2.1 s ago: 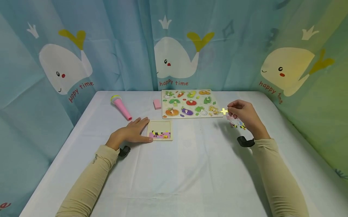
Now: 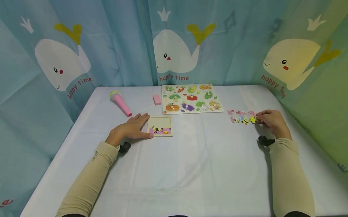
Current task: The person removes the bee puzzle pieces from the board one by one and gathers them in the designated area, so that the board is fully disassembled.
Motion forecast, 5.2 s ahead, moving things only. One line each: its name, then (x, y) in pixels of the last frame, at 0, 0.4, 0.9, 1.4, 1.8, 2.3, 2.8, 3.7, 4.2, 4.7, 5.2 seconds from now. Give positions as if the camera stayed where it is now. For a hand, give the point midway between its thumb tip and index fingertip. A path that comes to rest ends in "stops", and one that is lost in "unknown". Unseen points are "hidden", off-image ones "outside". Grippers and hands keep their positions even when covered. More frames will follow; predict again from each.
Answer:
right hand: (264, 117) (265, 118) (263, 113) (249, 102) (228, 99) (202, 99) (180, 104) (162, 124) (161, 126) stops

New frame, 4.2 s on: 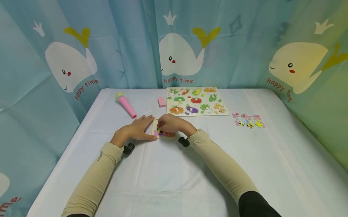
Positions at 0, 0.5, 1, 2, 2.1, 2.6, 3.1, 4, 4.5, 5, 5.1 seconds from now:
pink corner puzzle piece: (157, 133) (157, 133) (156, 132) (161, 128) (162, 126) (172, 127) (186, 126) (209, 122) (222, 122) (237, 123) (239, 124)
right hand: (166, 128) (165, 129) (164, 128) (169, 123) (170, 123) (180, 122) (193, 121) (216, 118) (229, 119) (243, 119) (246, 120)

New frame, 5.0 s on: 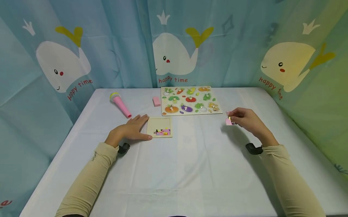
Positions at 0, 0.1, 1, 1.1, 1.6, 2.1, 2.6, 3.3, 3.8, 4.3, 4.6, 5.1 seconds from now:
pink corner puzzle piece: (230, 121) (232, 122) (236, 128) stops
right hand: (236, 117) (239, 118) (243, 124) (243, 125) (242, 125) (234, 119) (218, 118) (189, 118) (170, 122) (169, 125) (166, 129) (167, 132)

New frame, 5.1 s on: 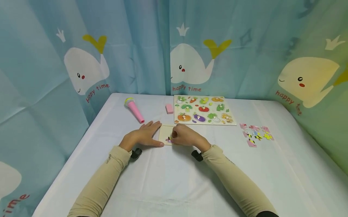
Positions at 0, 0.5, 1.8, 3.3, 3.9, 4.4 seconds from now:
pink and black puzzle piece: (170, 140) (171, 140) (180, 135) (210, 133) (228, 132) (249, 130)
right hand: (179, 139) (179, 137) (189, 133) (220, 131) (238, 130) (257, 127)

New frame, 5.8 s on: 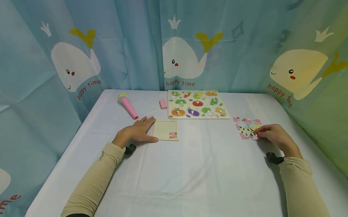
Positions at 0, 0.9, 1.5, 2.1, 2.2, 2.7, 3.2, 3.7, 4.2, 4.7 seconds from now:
right hand: (264, 133) (253, 123) (233, 124) (216, 126) (213, 124) (198, 121) (187, 122) (180, 131) (179, 135) (179, 135)

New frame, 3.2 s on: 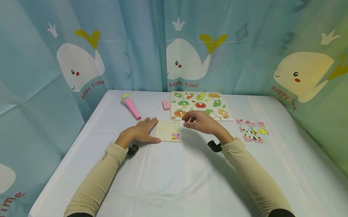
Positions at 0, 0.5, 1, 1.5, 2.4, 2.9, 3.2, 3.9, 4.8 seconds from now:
pink and orange puzzle piece: (176, 136) (176, 136) (176, 136) (175, 136) (175, 134) (179, 133) (184, 131) (194, 130) (205, 127)
right hand: (190, 123) (183, 132) (182, 136) (182, 136) (182, 132) (187, 130) (192, 129) (201, 128) (212, 125)

